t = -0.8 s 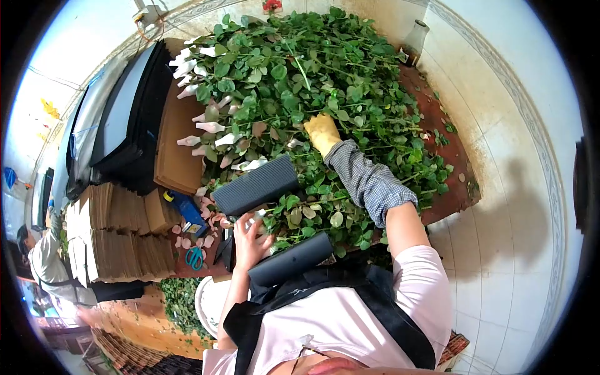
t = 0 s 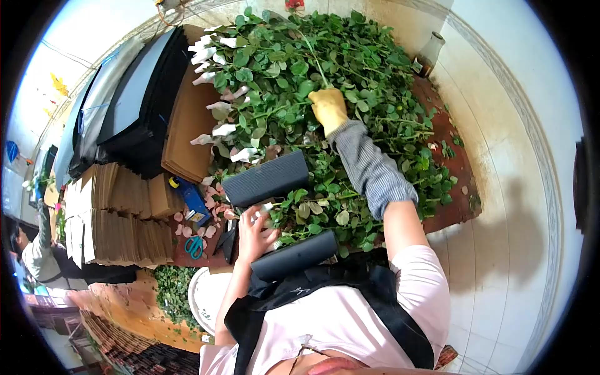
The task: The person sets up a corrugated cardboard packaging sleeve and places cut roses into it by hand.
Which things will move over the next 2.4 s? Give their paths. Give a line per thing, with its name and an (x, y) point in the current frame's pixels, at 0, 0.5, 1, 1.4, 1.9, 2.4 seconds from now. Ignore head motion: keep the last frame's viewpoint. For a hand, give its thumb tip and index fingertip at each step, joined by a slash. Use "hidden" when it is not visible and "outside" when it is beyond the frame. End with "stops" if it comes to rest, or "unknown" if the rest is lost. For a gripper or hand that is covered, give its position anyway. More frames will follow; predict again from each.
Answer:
long-stemmed rose with pale pink wrapped bud: (300, 101) (322, 55) (301, 135) (341, 139) (348, 179) (348, 182)
right hand: (318, 100)/(317, 98) (368, 77)/(360, 64) (331, 97)/(314, 96) (376, 120)/(368, 114) (352, 175)/(349, 169) (346, 173)/(341, 169)

